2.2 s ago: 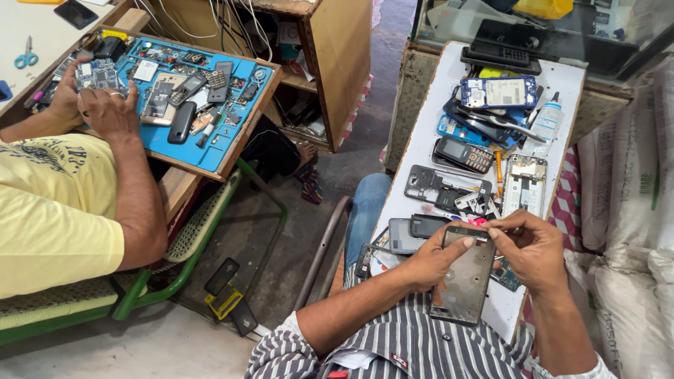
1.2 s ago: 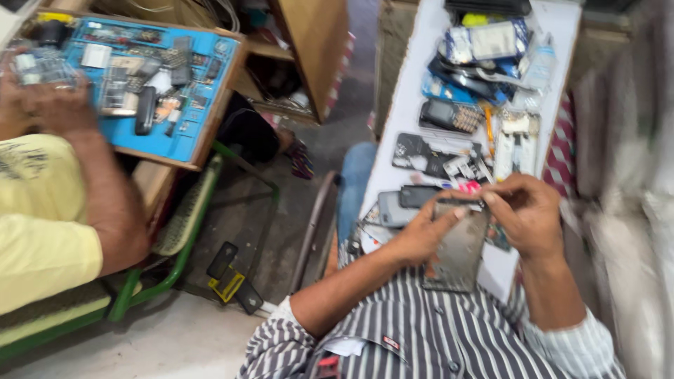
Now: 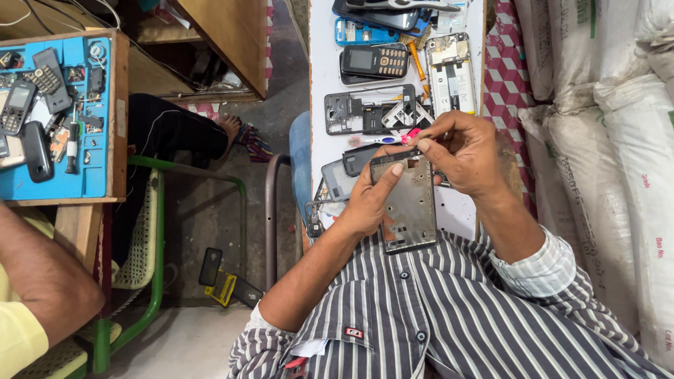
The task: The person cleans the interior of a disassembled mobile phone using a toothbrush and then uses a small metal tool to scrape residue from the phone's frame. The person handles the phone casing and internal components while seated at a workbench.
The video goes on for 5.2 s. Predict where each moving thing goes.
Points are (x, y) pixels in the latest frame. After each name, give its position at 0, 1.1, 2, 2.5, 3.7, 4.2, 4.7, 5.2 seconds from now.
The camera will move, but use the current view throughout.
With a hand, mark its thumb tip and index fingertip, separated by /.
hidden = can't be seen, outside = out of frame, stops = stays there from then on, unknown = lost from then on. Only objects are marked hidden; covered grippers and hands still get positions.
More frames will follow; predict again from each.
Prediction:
small thin metal scraping tool: (419, 141) (418, 141) (423, 146) (422, 148) (413, 154) (423, 145) stops
right hand: (424, 143)/(427, 139) (421, 141)/(425, 135) (428, 146)/(432, 141) (426, 147)/(427, 143) (419, 156)/(419, 151) (427, 142)/(427, 137) stops

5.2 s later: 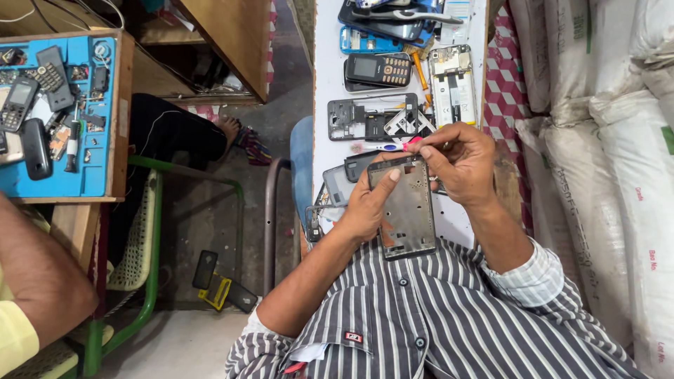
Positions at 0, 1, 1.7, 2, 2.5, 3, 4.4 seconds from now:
right hand: (424, 145)/(429, 143) (423, 150)/(425, 147) (427, 155)/(428, 152) (421, 160)/(420, 152) (424, 157)/(426, 150) (429, 153)/(430, 148) (421, 152)/(423, 146)

